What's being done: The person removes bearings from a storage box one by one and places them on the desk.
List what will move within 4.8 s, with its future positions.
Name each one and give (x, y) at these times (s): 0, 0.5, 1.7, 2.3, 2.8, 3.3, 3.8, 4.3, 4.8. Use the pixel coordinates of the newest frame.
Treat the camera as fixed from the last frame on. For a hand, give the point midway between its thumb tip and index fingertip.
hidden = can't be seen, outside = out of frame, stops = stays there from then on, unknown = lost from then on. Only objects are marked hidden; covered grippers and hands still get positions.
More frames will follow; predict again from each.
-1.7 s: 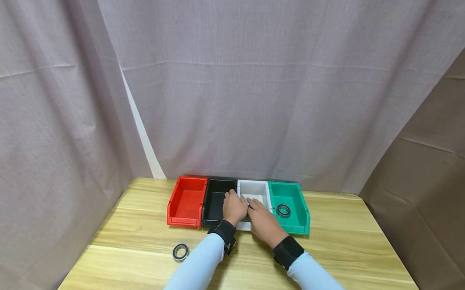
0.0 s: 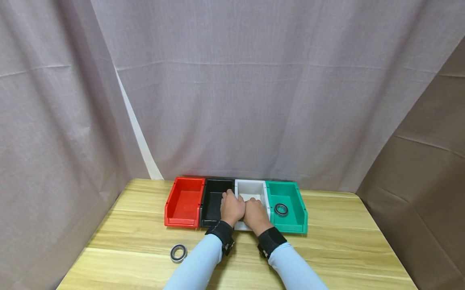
metal ball bearing with black seal: hidden hidden (252, 230) (251, 236) (249, 247) (247, 254) stops
right hand: (253, 210) (253, 211) (257, 227) (256, 233) (253, 244) (251, 254) (251, 256) (251, 256) (248, 253)

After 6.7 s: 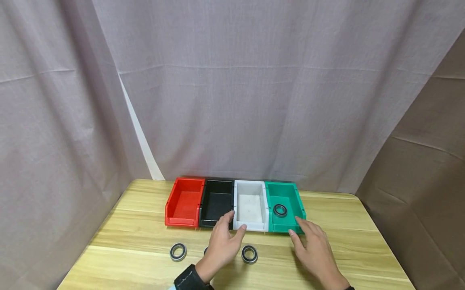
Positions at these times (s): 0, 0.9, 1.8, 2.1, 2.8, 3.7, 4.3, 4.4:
left hand: (247, 217) (267, 206) (275, 195) stops
right hand: (300, 222) (300, 221) (298, 223) (295, 223) (295, 219) (285, 206) stops

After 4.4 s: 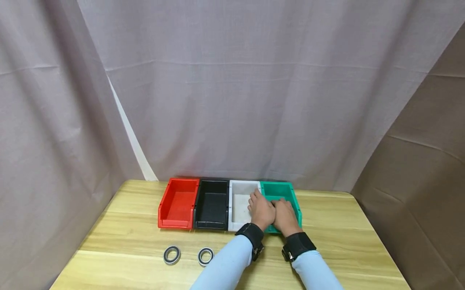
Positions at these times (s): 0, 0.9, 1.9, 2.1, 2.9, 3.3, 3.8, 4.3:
metal ball bearing with black seal: hidden hidden (285, 228) (286, 235) (282, 244) (281, 256) (280, 257) (279, 259)
right hand: (278, 206) (279, 207) (289, 223) (290, 229) (286, 240) (283, 254) (282, 257) (281, 259)

